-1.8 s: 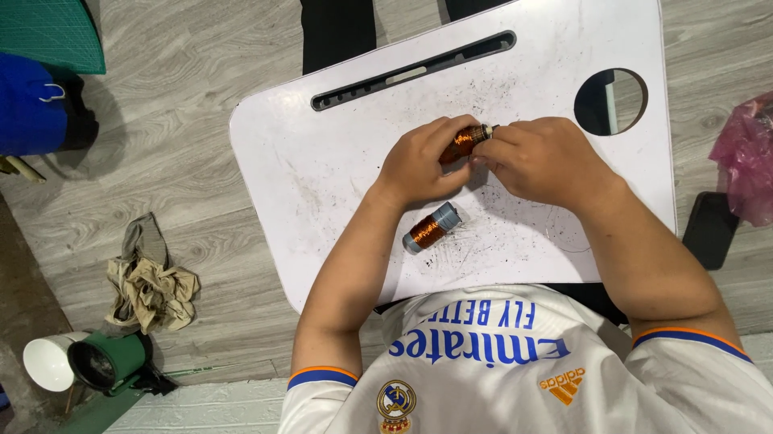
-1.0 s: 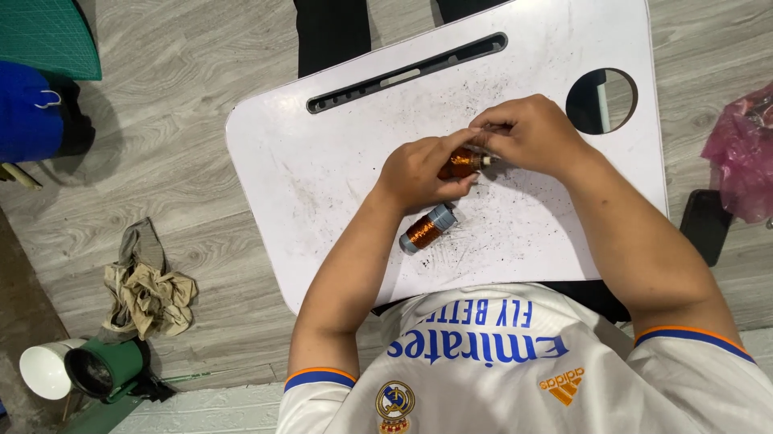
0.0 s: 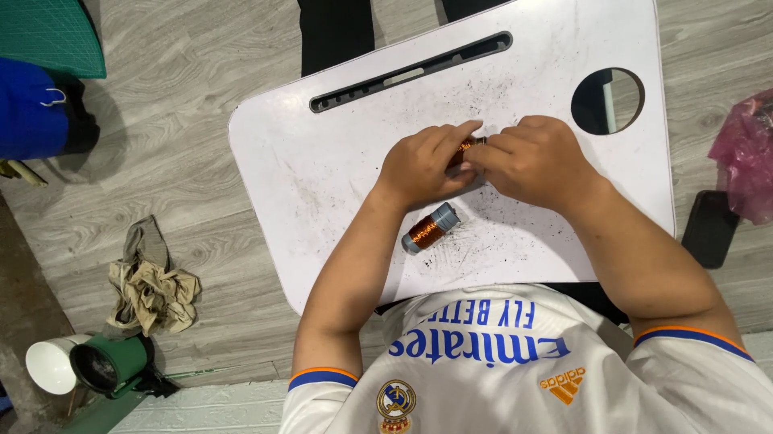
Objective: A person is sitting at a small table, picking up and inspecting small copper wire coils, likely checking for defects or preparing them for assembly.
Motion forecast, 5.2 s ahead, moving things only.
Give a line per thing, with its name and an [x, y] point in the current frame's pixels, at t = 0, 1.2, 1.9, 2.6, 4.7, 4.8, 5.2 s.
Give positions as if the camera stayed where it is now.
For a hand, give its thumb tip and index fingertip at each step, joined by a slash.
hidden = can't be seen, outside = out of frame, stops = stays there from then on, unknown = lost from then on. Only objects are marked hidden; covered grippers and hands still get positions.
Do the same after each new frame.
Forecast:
copper-wound motor armature with shaft: [466, 149] [463, 145] [458, 155] [421, 125] [407, 114] [404, 117] [421, 127]
left hand: [473, 168]/[478, 122] [482, 183]/[475, 123] [475, 168]/[475, 126] [438, 131]/[436, 108] [399, 93]/[417, 89] [400, 95]/[417, 92] [429, 130]/[438, 117]
right hand: [475, 155]/[481, 159] [471, 152]/[480, 155] [481, 141]/[473, 137] [475, 143]/[475, 140] unknown

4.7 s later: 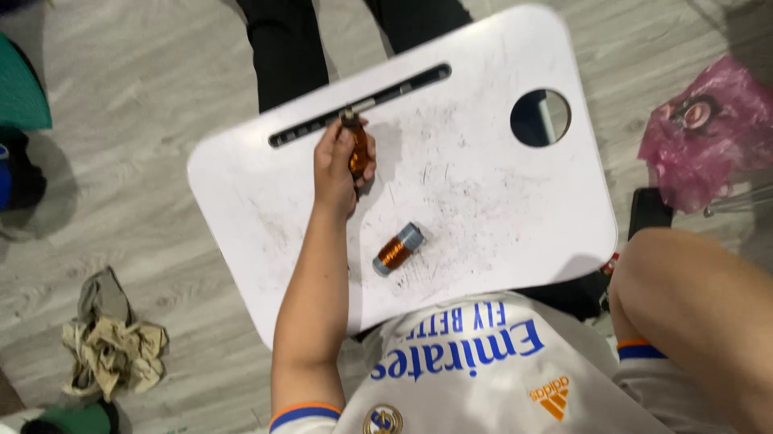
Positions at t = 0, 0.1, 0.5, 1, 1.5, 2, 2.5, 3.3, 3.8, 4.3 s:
copper-wound motor armature with shaft: [355, 145] [353, 147] [369, 155] [397, 166] [395, 161] [388, 160] [391, 164] stops
left hand: [345, 126]/[362, 120] [346, 128]/[363, 123] [377, 158]/[384, 145] [416, 177]/[414, 142] [415, 171]/[414, 144] [405, 168]/[401, 144] [411, 173]/[406, 152] stops

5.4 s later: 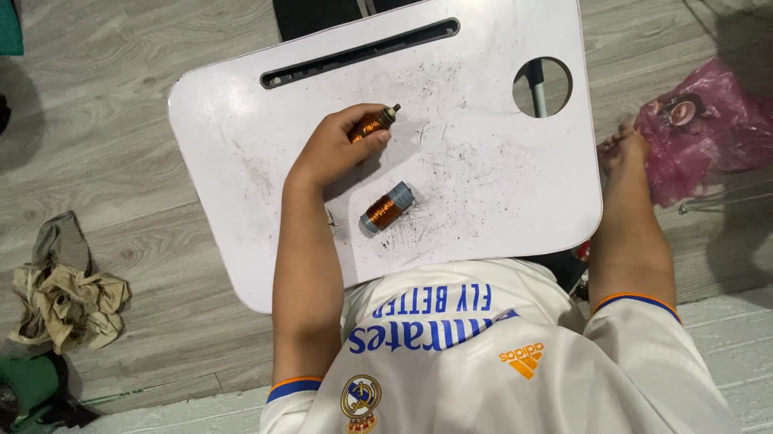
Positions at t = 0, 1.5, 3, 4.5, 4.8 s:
left hand: [387, 134]/[388, 113] [382, 126]/[382, 118] [395, 133]/[395, 111] [392, 130]/[391, 115] [391, 127]/[391, 134]
right hand: [619, 134]/[621, 124] [602, 240]/[639, 231] [427, 128]/[412, 77] unknown

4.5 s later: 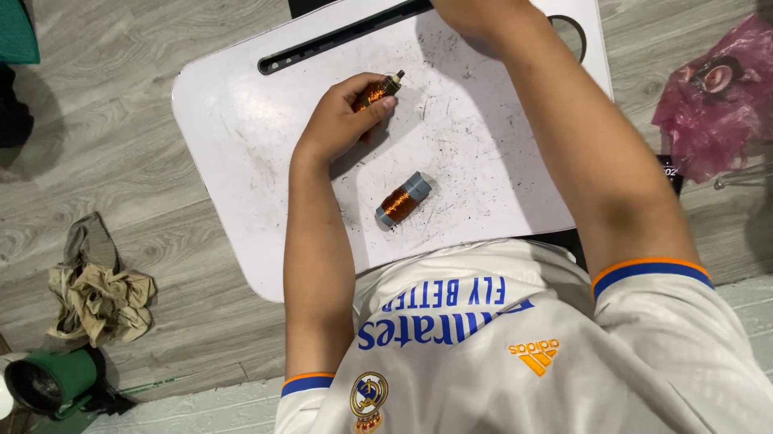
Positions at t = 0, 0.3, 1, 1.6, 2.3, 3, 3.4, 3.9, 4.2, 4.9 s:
left hand: [394, 102]/[392, 87] [392, 99]/[393, 107] [387, 96]/[394, 83] [382, 90]/[386, 95] [381, 87]/[393, 87] [371, 69]/[391, 76] [375, 74]/[391, 85] [381, 82]/[393, 87] [376, 75]/[397, 71] [379, 77]/[389, 89]

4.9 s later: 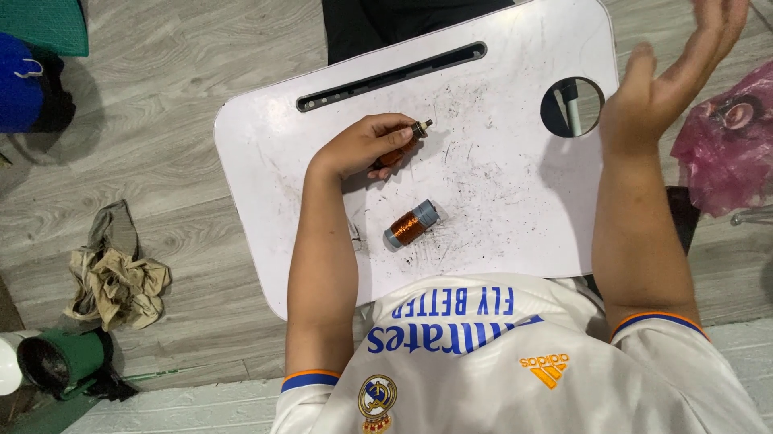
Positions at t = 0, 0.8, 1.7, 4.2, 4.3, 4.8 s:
right hand: [632, 53]/[677, 1] [493, 84]/[493, 90] [762, 76]/[748, 60] [462, 50]/[449, 31] [449, 99]/[436, 76] [449, 120]/[453, 124]

